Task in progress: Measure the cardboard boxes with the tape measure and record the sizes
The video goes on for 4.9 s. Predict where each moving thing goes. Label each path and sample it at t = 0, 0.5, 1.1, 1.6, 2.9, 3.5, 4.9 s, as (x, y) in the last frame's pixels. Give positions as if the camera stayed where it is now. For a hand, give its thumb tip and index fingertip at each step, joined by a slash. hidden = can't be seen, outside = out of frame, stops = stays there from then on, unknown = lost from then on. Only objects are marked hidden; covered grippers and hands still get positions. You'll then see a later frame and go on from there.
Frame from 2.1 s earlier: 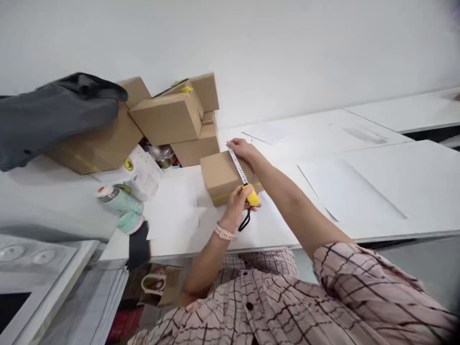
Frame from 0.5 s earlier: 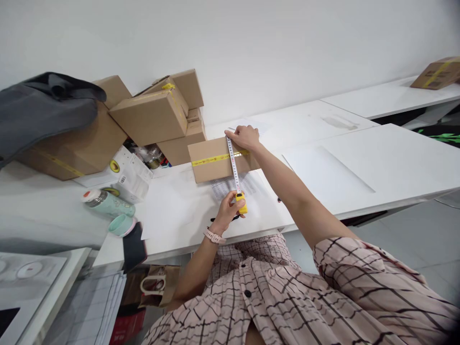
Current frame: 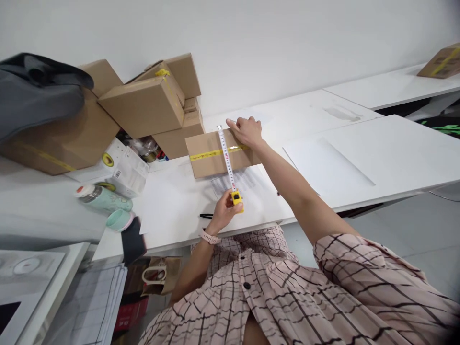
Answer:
yellow tape measure: (236, 199) (234, 214) (246, 230) (194, 141) (214, 141) stops
red and black pen: (278, 194) (278, 194) (278, 194) (285, 182) (282, 183) (243, 193) (239, 194)
left hand: (242, 203)/(238, 192) (240, 220)/(235, 206) (255, 242)/(244, 213) (205, 154)/(190, 130) (218, 148)/(216, 135) (211, 176)/(215, 172) (236, 217)/(232, 206)
right hand: (227, 120)/(234, 128) (235, 152)/(239, 148) (264, 188)/(261, 194) (277, 180)/(287, 176) (272, 181)/(274, 180) (230, 194)/(234, 195) (229, 197)/(234, 200)

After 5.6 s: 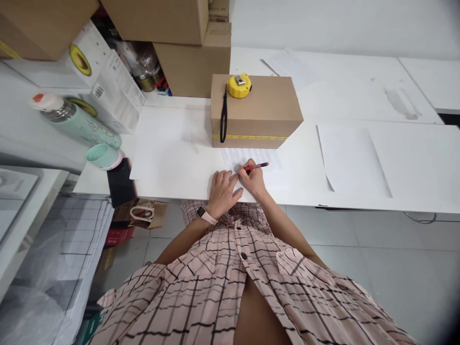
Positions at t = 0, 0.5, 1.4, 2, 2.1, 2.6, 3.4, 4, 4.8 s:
yellow tape measure: (239, 86) (239, 86) (239, 86) (239, 86) (239, 86) (241, 81) (261, 101) (192, 96) (197, 94)
red and black pen: (254, 167) (255, 166) (266, 168) (244, 162) stops
left hand: (241, 189)/(239, 175) (241, 188)/(238, 175) (241, 188)/(238, 175) (238, 186)/(231, 166) (233, 182)/(225, 163) (247, 92)/(241, 54) (280, 89)/(265, 71) (196, 79)/(195, 86) (201, 78)/(198, 81)
right hand: (240, 167)/(245, 171) (241, 166)/(244, 171) (249, 161)/(250, 166) (252, 160)/(261, 149) (248, 159)/(256, 151) (259, 159)/(256, 153) (299, 82)/(283, 90) (294, 99)/(299, 98) (295, 96)/(301, 105)

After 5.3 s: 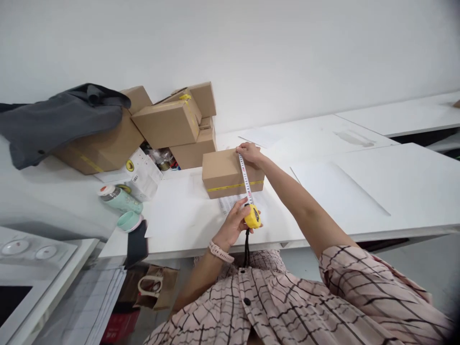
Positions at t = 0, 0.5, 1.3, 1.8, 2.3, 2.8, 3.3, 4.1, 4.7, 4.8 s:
small cardboard box with yellow tape: (231, 173) (231, 173) (231, 173) (233, 171) (231, 159) (229, 159) (228, 159) (234, 173) stops
yellow tape measure: (252, 217) (245, 197) (242, 196) (205, 188) (222, 186) (248, 207) (249, 207) (216, 237) (234, 237) (232, 229)
left hand: (250, 208)/(250, 201) (244, 184)/(247, 190) (241, 183)/(244, 189) (205, 177)/(203, 182) (226, 178)/(221, 176) (252, 199)/(246, 198) (254, 203)/(247, 199) (218, 236)/(213, 225) (239, 247)/(232, 224) (237, 239)/(229, 217)
right hand: (237, 148)/(237, 154) (233, 145)/(235, 149) (232, 140)/(236, 146) (257, 153)/(253, 151) (239, 135)/(239, 142) (235, 134)/(238, 144) (233, 135)/(238, 144) (238, 177)/(243, 170) (255, 190)/(251, 193) (244, 204)/(238, 209)

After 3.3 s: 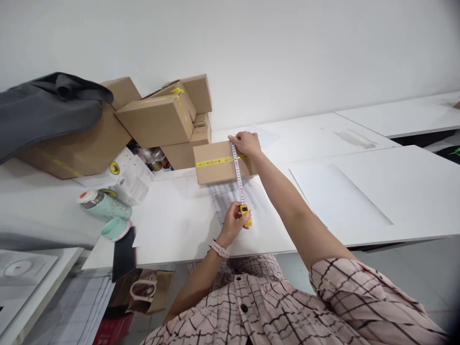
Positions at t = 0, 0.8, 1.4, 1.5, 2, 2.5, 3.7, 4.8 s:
small cardboard box with yellow tape: (224, 162) (230, 177) (242, 172) stops
yellow tape measure: (246, 216) (209, 253) (230, 253) (227, 242) (224, 209) (226, 198) (235, 210) (235, 212)
red and black pen: (232, 213) (232, 213) (232, 213) (232, 213) (233, 215) (240, 212) (279, 234) (260, 231)
printed record sheet: (236, 199) (236, 199) (236, 199) (236, 199) (236, 199) (246, 214) (254, 230) (256, 227)
left hand: (251, 213)/(244, 207) (211, 253)/(207, 238) (234, 263)/(227, 236) (233, 253)/(225, 228) (228, 217)/(227, 204) (230, 206)/(229, 191) (241, 229)/(237, 209) unknown
right hand: (229, 136)/(235, 145) (234, 182)/(240, 174) (253, 201)/(248, 203) (241, 216)/(235, 219) (238, 213)/(232, 213) (244, 216)/(237, 216) (278, 236)/(271, 222) (242, 232)/(247, 235)

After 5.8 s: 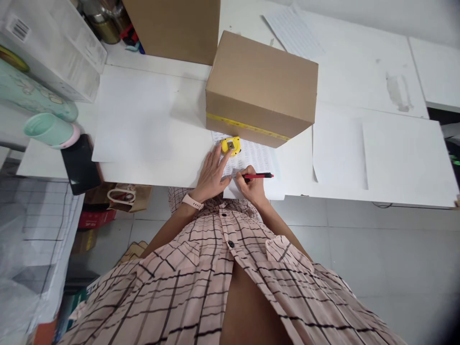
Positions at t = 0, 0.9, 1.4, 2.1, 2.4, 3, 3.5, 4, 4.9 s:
yellow tape measure: (231, 146) (231, 146) (231, 146) (231, 146) (231, 146) (231, 146) (233, 145) (255, 146) (200, 51)
red and black pen: (255, 175) (258, 175) (257, 175) (259, 174) (258, 175) (287, 176) (277, 162) stops
left hand: (233, 175)/(233, 149) (231, 175)/(232, 149) (230, 175)/(232, 149) (230, 175)/(232, 150) (230, 175)/(232, 150) (227, 176)/(231, 149) (235, 156)/(234, 137) (260, 151)/(255, 124) (202, 23)/(191, 28)
right hand: (237, 173)/(243, 180) (237, 173)/(245, 180) (238, 173)/(245, 180) (240, 172)/(245, 178) (239, 173)/(245, 178) (284, 165)/(280, 160) (289, 164)/(287, 150) (286, 141)/(272, 149) (319, 64)/(324, 65)

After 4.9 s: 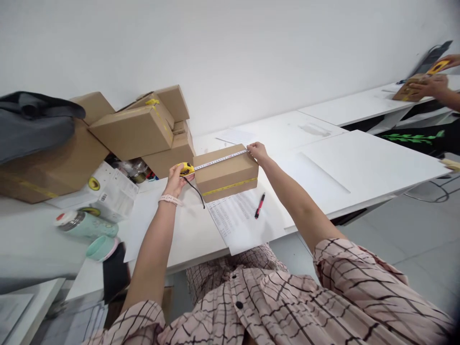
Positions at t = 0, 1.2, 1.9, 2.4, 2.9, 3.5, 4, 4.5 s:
small cardboard box with yellow tape: (226, 173) (226, 173) (226, 173) (226, 173) (225, 164) (220, 163) stops
yellow tape measure: (187, 170) (214, 206) (239, 192) (200, 196) (187, 171) (240, 202) (243, 204) (205, 204)
left hand: (184, 162)/(181, 165) (214, 200)/(219, 196) (238, 183)/(241, 185) (205, 193)/(199, 188) (190, 164)/(187, 164) (243, 199)/(241, 194) (249, 203)/(242, 196) (212, 205)/(202, 194)
right hand: (247, 149)/(250, 148) (238, 140)/(241, 147) (223, 147)/(224, 151) (255, 140)/(251, 143) (236, 134)/(241, 144) (228, 132)/(230, 143) (223, 135)/(230, 143) (227, 136)/(230, 142)

